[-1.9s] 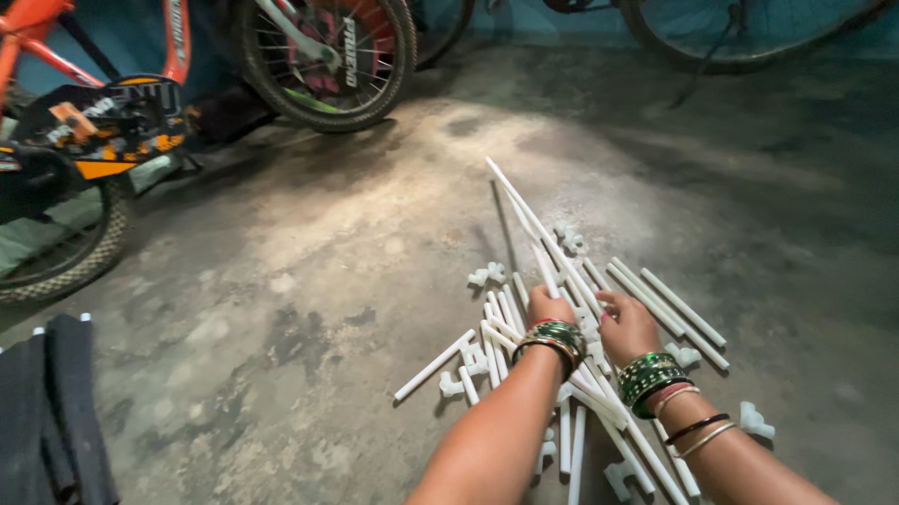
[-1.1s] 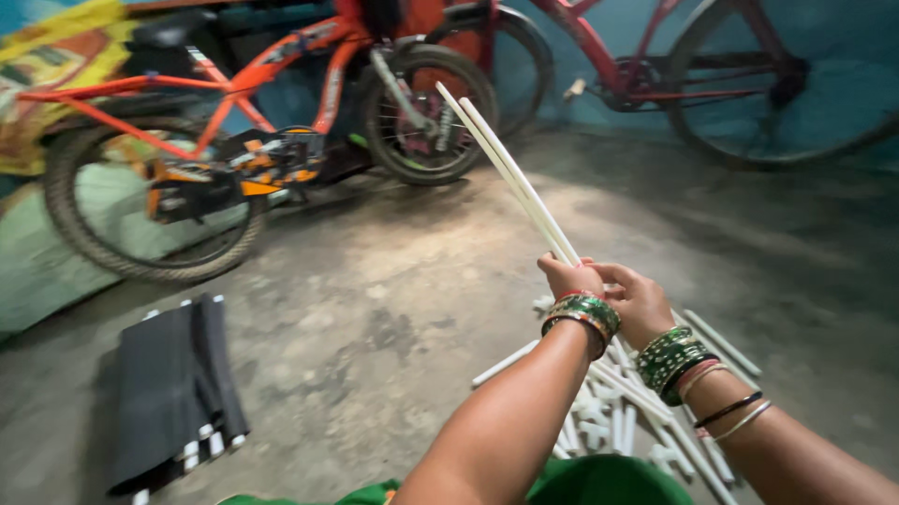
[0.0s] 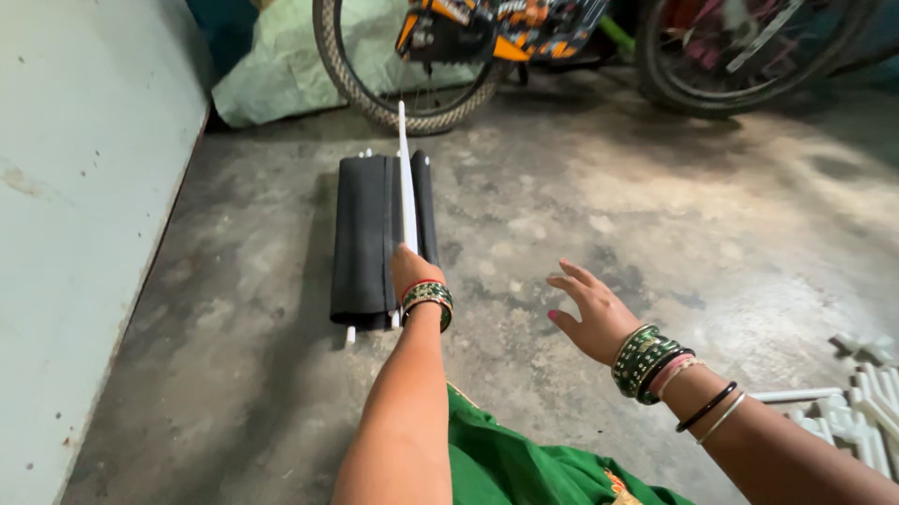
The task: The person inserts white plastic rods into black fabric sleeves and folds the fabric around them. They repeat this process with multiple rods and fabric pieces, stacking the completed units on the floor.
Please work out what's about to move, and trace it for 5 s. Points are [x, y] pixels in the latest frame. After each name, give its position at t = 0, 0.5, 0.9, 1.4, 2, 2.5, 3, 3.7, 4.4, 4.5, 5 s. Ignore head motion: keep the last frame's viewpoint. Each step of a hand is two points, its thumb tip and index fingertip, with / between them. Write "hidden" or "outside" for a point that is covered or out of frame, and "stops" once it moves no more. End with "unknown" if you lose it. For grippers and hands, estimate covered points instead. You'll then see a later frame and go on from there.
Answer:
bunch of long white rods: [409, 217] [421, 236] [428, 239] stops
short white plastic rod: [794, 396] [794, 396] [794, 396] [794, 396] [794, 396] [794, 396] [794, 396] [794, 396] [760, 322] [782, 332] [816, 340]
pile of white rods and connectors: [850, 421] [850, 421] [850, 421] [850, 421] [850, 421] outside outside outside outside outside outside
left hand: [417, 259]/[408, 251] [430, 269]/[425, 258] [507, 268]/[505, 244] [772, 327]/[797, 294] outside outside [873, 504]/outside outside [746, 356]/[729, 327] [752, 364]/[738, 337] [766, 378]/[771, 350]
right hand: [554, 317]/[550, 281] [563, 334]/[559, 310] [611, 334]/[609, 308] [873, 399]/[882, 373] outside outside outside outside outside [897, 462]/outside [831, 408]/[828, 371]

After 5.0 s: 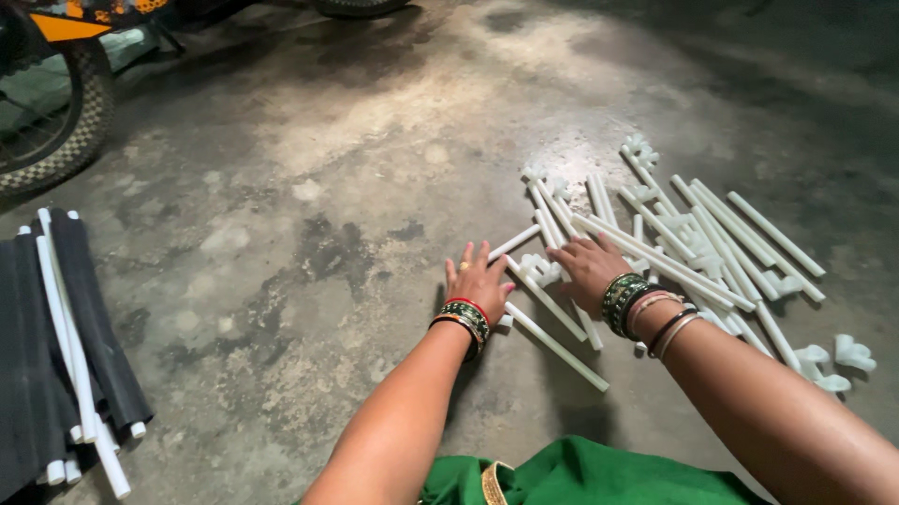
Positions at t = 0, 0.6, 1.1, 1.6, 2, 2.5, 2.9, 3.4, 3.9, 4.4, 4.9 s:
white plastic corner connector: [504, 320] [492, 329] [453, 303] [434, 316] [432, 303] [431, 300] [422, 300] [288, 302] [303, 310] [309, 306] [312, 298]
white plastic corner connector: hidden hidden [492, 347] [448, 369] [461, 370] stops
short white plastic rod: [548, 217] [548, 217] [548, 217] [548, 217] [548, 217] [561, 223] [554, 210] [387, 289] [380, 309] [375, 295] [364, 306]
short white plastic rod: [504, 248] [466, 297] stops
left hand: [510, 288]/[504, 257] [482, 328]/[495, 308] [447, 316]/[457, 295] [426, 333]/[427, 311] [422, 317]/[428, 300] [418, 312]/[427, 297] [410, 309]/[417, 298] [278, 298]/[270, 305] [304, 312]/[303, 298] [317, 313]/[307, 292] [314, 304]/[311, 285]
right hand: [565, 286]/[551, 251] [548, 292]/[543, 283] [514, 318]/[513, 307] [487, 351]/[479, 328] [566, 277]/[577, 258] [588, 271]/[579, 260] [572, 212]/[569, 208] [468, 250]/[463, 245] [455, 279]/[451, 274] [447, 267]/[445, 260] [409, 294]/[416, 281]

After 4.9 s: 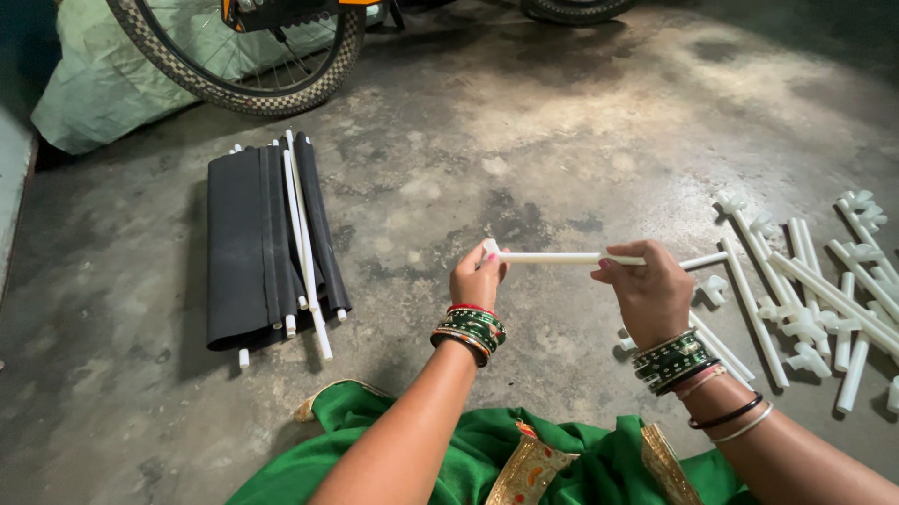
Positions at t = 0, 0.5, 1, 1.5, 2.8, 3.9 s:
short white plastic rod: [573, 258] [583, 257] [584, 258] [585, 259] [572, 270] [567, 278]
left hand: [495, 255]/[493, 241] [496, 260]/[498, 247] [490, 250]/[500, 246] [491, 244]/[504, 252] [504, 255]/[499, 259] [503, 245]/[504, 264]
right hand: [605, 260]/[614, 252] [620, 255]/[624, 250] [627, 254]/[623, 252] [626, 256]/[622, 259] [608, 266]/[609, 275] [602, 277]/[599, 291]

